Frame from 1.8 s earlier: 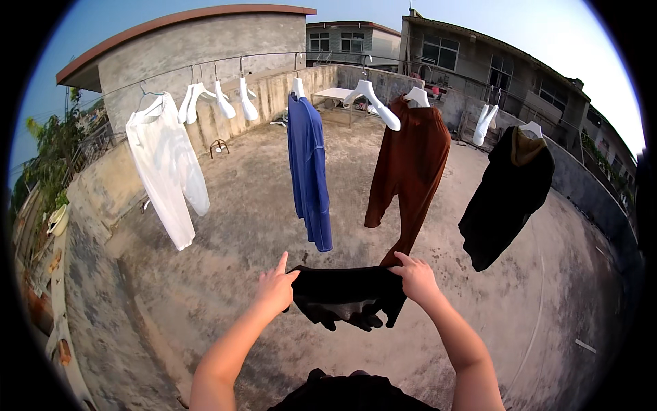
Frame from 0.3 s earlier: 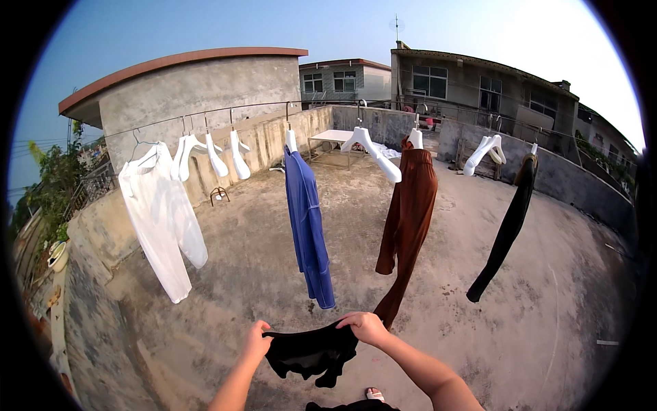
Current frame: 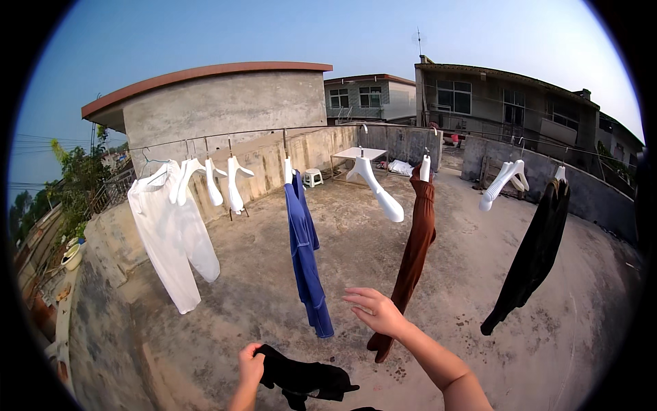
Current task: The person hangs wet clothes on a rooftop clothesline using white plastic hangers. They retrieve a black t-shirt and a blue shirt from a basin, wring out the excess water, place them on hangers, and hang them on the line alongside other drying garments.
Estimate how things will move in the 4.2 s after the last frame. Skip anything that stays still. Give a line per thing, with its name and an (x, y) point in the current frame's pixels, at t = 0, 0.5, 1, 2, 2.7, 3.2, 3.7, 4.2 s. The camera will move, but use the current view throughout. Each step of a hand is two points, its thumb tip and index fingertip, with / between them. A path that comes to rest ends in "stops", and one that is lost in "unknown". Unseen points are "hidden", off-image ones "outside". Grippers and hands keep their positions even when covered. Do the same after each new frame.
black top with mesh panel: (303, 376) (276, 374) (279, 401) (257, 405) (261, 405) (254, 407) outside (259, 409)
white plastic hanger: (370, 180) (358, 170) (349, 232) (250, 366) (246, 367) stops
left hand: (261, 354)/(264, 348) (245, 361)/(241, 354) (238, 377)/(239, 367) (194, 367)/(215, 366) (199, 378)/(213, 374) (200, 379)/(210, 373) (204, 380)/(217, 375) (203, 380)/(216, 375)
right hand: (356, 310)/(347, 299) (359, 192)/(365, 175) (355, 248)/(354, 240) (312, 392)/(308, 386) (284, 366)/(281, 346) (315, 343)/(312, 332) (257, 392)/(249, 362) (284, 372)/(296, 328)

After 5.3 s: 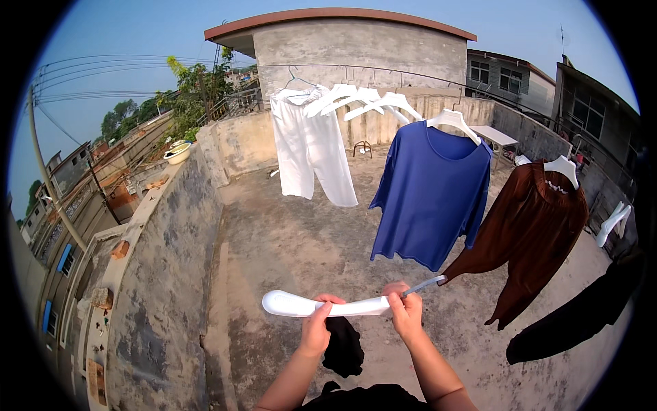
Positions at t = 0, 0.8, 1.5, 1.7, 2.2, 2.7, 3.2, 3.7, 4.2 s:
black top with mesh panel: (343, 346) (317, 329) (312, 330) (315, 335) (347, 339) (360, 323) (336, 334) (326, 334) (339, 334)
white plastic hanger: (354, 306) (408, 297) (384, 327) (372, 333) (363, 320) (393, 302) (380, 291) (341, 299) (355, 303)
left hand: (329, 304)/(335, 296) (311, 293)/(311, 278) (309, 288)/(304, 288) (307, 296)/(308, 289) (350, 310)/(342, 306) (377, 311)/(370, 285) (354, 305)/(339, 278) (320, 317)/(298, 294) (325, 317)/(318, 299)
right hand: (388, 293)/(387, 295) (443, 287)/(429, 290) (404, 308)/(395, 315) (387, 319)/(384, 323) (373, 309)/(372, 314) (407, 283)/(399, 281) (379, 326)/(384, 324) (385, 305)/(378, 305) (388, 303)/(393, 310)

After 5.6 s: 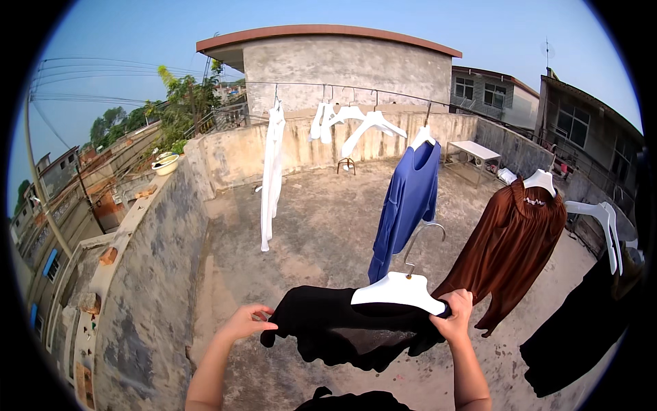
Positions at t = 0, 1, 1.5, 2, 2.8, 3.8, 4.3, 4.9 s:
black top with mesh panel: (349, 331) (339, 330) (354, 339) (363, 331) (352, 313) (400, 305) (467, 354) (514, 361)
white plastic hanger: (398, 292) (351, 292) (377, 302) (359, 282) (356, 267) (428, 285) (513, 322) (573, 329)
left hand: (276, 323)/(270, 308) (312, 305)/(306, 292) (333, 303)/(335, 292) (341, 267)/(339, 245) (333, 301)/(327, 292) (381, 309)/(380, 299) (468, 345)/(469, 336) (540, 354)/(539, 348)
right hand: (433, 313)/(440, 302) (437, 313)/(433, 300) (401, 264)/(395, 245) (367, 235)/(355, 232) (362, 222)/(357, 211) (484, 359)/(485, 353) outside unknown

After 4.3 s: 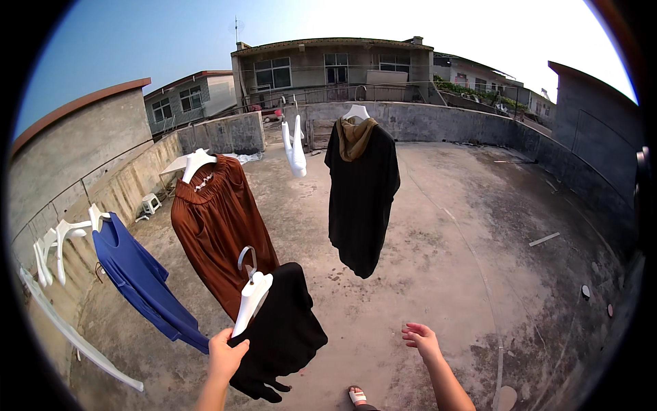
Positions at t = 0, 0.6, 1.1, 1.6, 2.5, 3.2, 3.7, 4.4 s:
black top with mesh panel: (280, 331) (326, 291) (329, 260) (330, 215) (363, 153) (365, 169) (373, 166) (373, 166)
white plastic hanger: (253, 296) (330, 234) (334, 201) (341, 157) (369, 101) (374, 117) stops
black hooded top on hanger: (361, 193) (361, 193) (365, 183) (366, 167) (437, 149) (429, 144) stops
left hand: (248, 342)/(242, 334) (323, 278)/(317, 276) (331, 240)/(323, 238) (340, 187)/(334, 186) (372, 119)/(367, 122) (383, 135)/(366, 138) (386, 163)/(363, 165) (388, 340)/(371, 367)
right hand: (409, 331)/(408, 324) (436, 235)/(435, 226) (358, 149)/(372, 131) (380, 136)/(380, 120) (438, 122)/(435, 110) (436, 126)/(441, 114) (417, 161)/(418, 145) (379, 237)/(363, 219)

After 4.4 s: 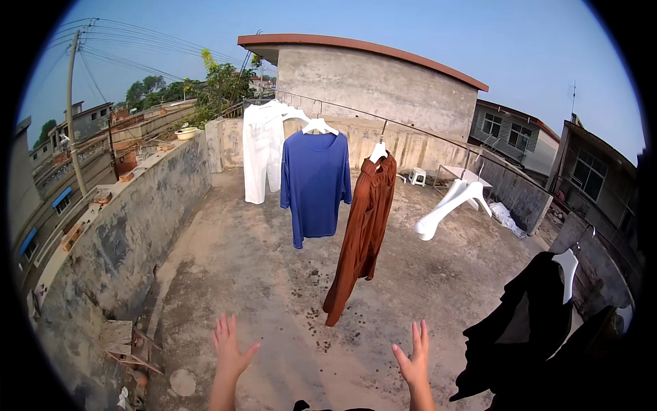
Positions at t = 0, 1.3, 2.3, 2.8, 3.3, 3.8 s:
left hand: (260, 347)/(232, 318) (186, 223)/(173, 215) (184, 172)/(175, 167) (187, 154)/(181, 151) (188, 146)/(183, 142) (185, 134)/(181, 132)
right hand: (394, 349)/(415, 326) (206, 214)/(212, 202) (201, 165)/(206, 158) (204, 150)/(210, 143) unknown

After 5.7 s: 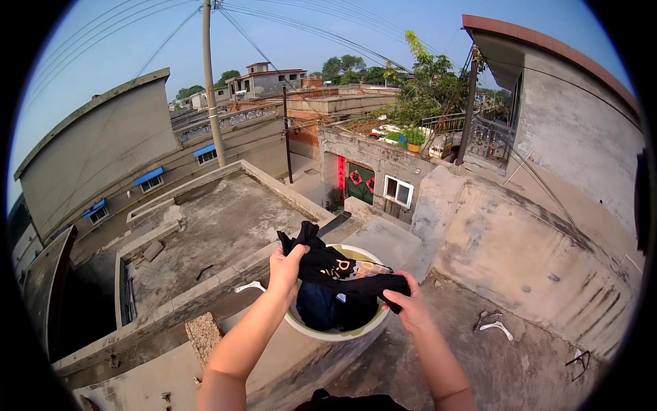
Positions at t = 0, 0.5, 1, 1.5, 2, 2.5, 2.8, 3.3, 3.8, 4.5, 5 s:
black printed t-shirt: (341, 269) (397, 322) outside hidden hidden hidden hidden hidden hidden hidden hidden
left hand: (306, 248)/(303, 244) (347, 310)/(351, 314) outside unknown
right hand: (388, 293)/(395, 273) (426, 322)/(439, 300) outside unknown

